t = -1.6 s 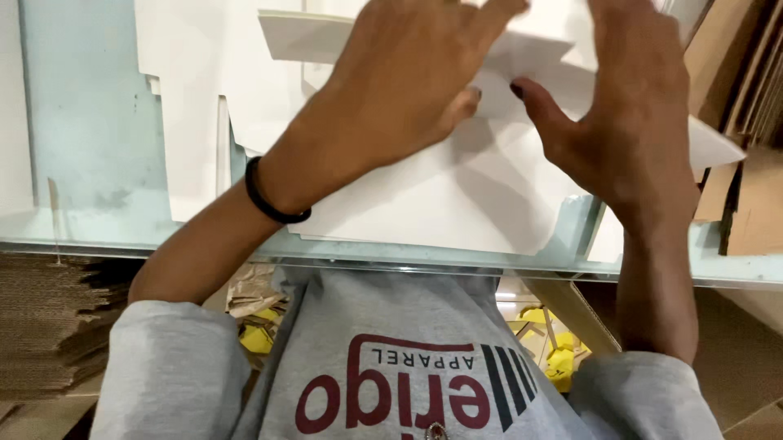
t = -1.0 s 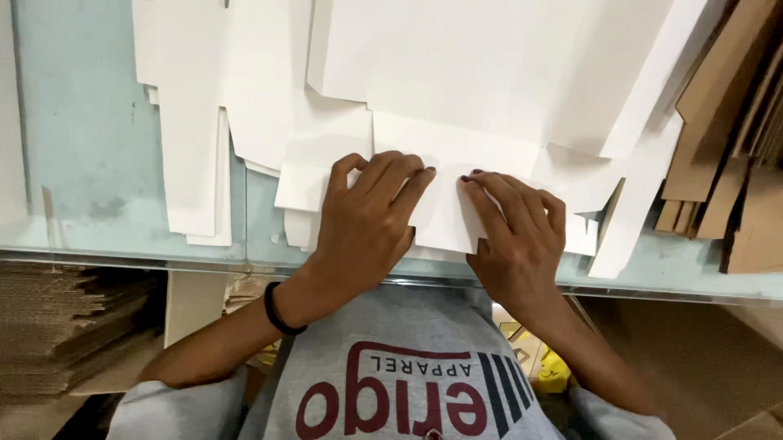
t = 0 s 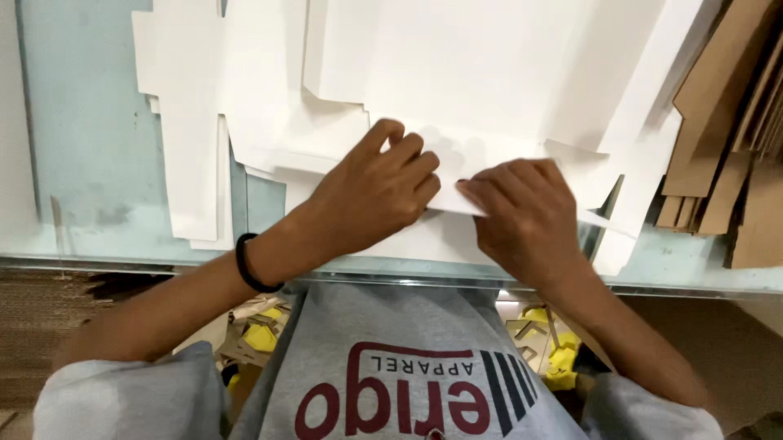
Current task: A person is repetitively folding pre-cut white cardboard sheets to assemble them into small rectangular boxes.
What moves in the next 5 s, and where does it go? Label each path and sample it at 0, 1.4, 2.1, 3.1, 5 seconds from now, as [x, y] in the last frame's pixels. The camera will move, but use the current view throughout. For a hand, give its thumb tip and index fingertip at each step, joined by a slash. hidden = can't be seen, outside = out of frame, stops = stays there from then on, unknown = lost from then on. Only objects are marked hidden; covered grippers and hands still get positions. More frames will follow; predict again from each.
white die-cut cardboard box blank: [465, 73] [479, 69] [504, 76] [520, 59] outside
left hand: [425, 186]/[418, 182] [440, 146]/[445, 148] [535, 159]/[506, 185] [598, 110]/[538, 101] [239, 172]/[226, 95]
right hand: [476, 197]/[465, 190] [483, 189]/[479, 150] [692, 226]/[745, 187] [650, 197]/[718, 198] unknown

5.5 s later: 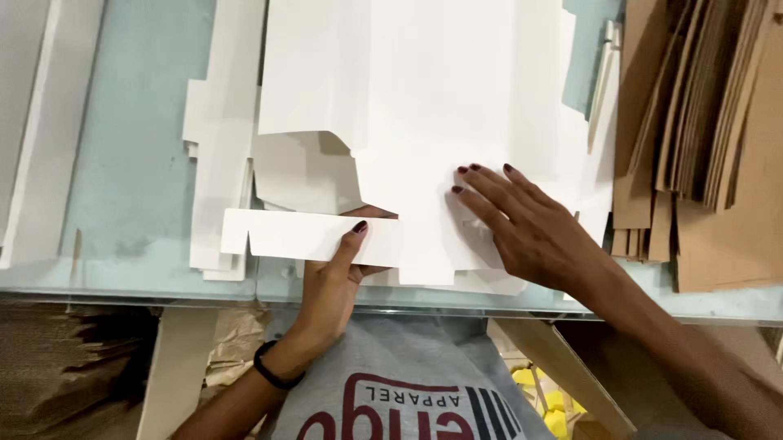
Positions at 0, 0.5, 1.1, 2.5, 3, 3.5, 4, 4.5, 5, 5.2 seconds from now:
white die-cut cardboard box blank: [428, 116] [428, 105] [429, 60] [449, 79] [436, 113] [431, 115] [433, 102] [428, 118] [434, 105] [433, 107]
left hand: [363, 232]/[375, 218] [391, 246]/[396, 173] [394, 204]/[393, 157] [426, 105]/[428, 123] [406, 214]/[415, 199] [396, 211]/[411, 200] [413, 193]/[407, 183] [403, 210]/[409, 204] [417, 167]/[421, 157] [417, 164]/[412, 162]
right hand: [492, 221]/[459, 190] [490, 211]/[471, 200] [452, 148]/[467, 160] [535, 160]/[528, 153] [468, 221]/[453, 206] [460, 224]/[441, 204] [450, 196]/[443, 189] [452, 217]/[440, 211] [443, 198]/[439, 163] [450, 169]/[453, 156]

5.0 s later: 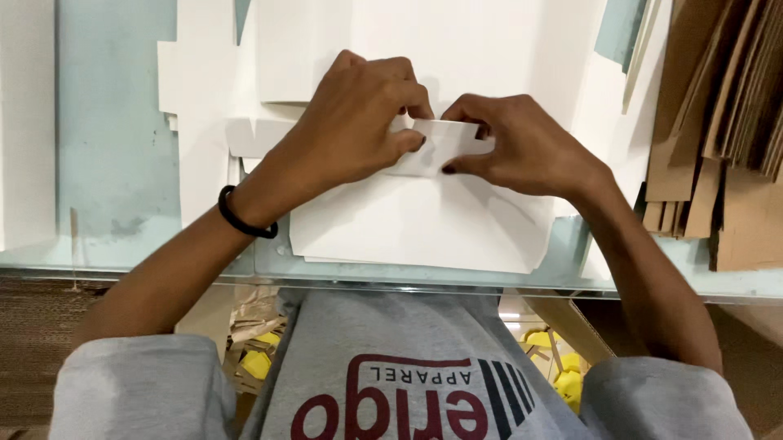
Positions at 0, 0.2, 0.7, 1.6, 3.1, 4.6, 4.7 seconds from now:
white die-cut cardboard box blank: [438, 61] [437, 63] [436, 73] [468, 71] outside outside outside
left hand: [418, 136]/[422, 124] [419, 132]/[413, 130] [424, 174]/[407, 160] [523, 132]/[482, 125] [546, 131]/[557, 112] outside outside
right hand: [448, 171]/[445, 130] [456, 137]/[459, 122] [449, 180]/[446, 151] [551, 180]/[565, 154] [568, 118]/[592, 131] [383, 163]/[427, 80] [386, 147]/[416, 61]

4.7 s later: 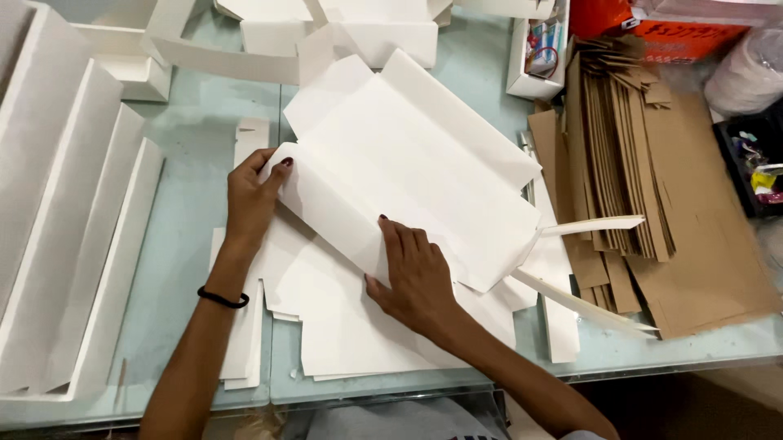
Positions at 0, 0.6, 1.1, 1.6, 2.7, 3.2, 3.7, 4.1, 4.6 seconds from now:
white die-cut cardboard box blank: [414, 181] [370, 79] outside outside hidden hidden hidden hidden hidden
white die-cut cardboard box blank: [361, 324] [361, 324] [361, 324] [361, 324] [361, 324] [361, 324] [361, 324] [399, 236] [400, 234]
left hand: [291, 161]/[294, 154] [275, 170]/[287, 168] [273, 171]/[287, 171] [273, 171]/[288, 171] [276, 174]/[289, 173] [278, 170]/[291, 173] [330, 216]/[334, 204] [392, 346]/[371, 356] [390, 337]/[363, 352]

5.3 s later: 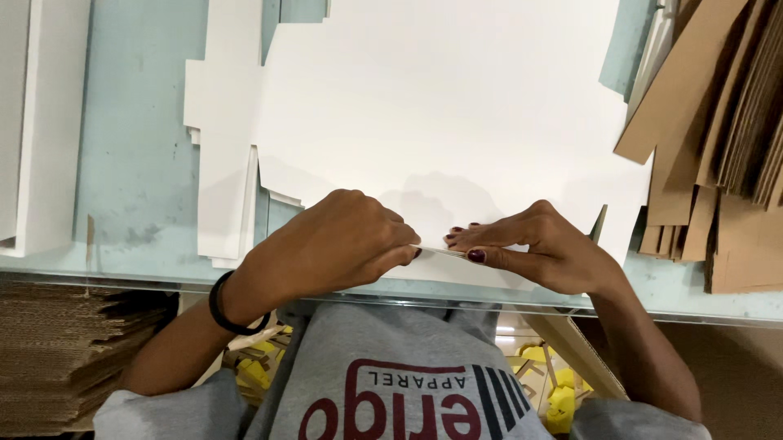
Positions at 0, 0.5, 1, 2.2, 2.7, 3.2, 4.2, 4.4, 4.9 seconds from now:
white die-cut cardboard box blank: [443, 122] [442, 122] [442, 123] [449, 124] [458, 90] [458, 93] [457, 93] [466, 95] [448, 124]
left hand: [411, 252]/[384, 260] [409, 253]/[379, 263] [413, 263]/[401, 259] [289, 172]/[332, 161] [361, 109]/[346, 14] [496, 93]/[500, 24] [397, 52]/outside [466, 114]/[468, 45] [401, 241]/[412, 231]
right hand: [476, 258]/[449, 246] [474, 258]/[448, 244] [469, 253]/[448, 249] [574, 234]/[547, 200] [552, 158]/[580, 139] [422, 159]/[444, 81] [601, 141]/[644, 97] [564, 126]/[611, 65] [494, 261]/[468, 230]

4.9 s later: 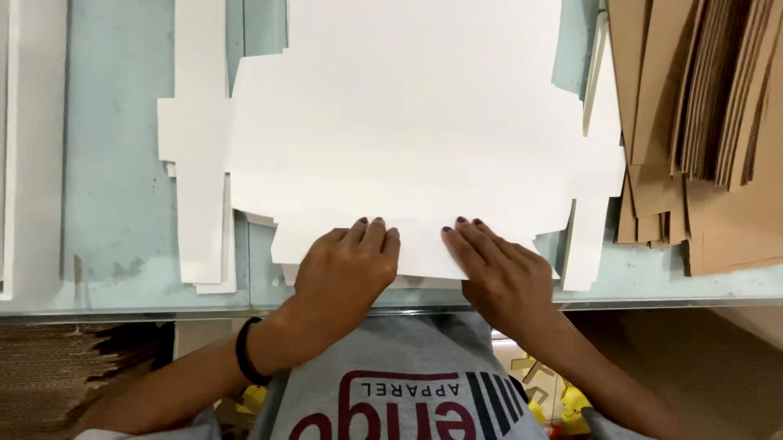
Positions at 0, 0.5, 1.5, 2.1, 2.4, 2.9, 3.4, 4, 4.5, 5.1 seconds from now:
white die-cut cardboard box blank: [416, 134] [420, 116] [417, 112] [418, 118] [414, 114] [414, 114] [419, 116] [420, 120] [419, 121] [406, 115]
left hand: [380, 250]/[389, 240] [402, 212]/[415, 172] [405, 219]/[430, 135] [405, 209]/[418, 138] [407, 201]/[404, 160] [403, 203]/[402, 176] [442, 198]/[443, 172] [437, 202]/[442, 180] [437, 200]/[439, 181] [314, 187]/[320, 181]
right hand: [473, 262]/[445, 234] [470, 223]/[462, 192] [462, 211]/[451, 180] [419, 209]/[414, 170] [403, 214]/[410, 161] [405, 206]/[405, 174] [446, 203]/[448, 178] [483, 204]/[486, 190] [534, 201]/[528, 203] [472, 198]/[462, 191]

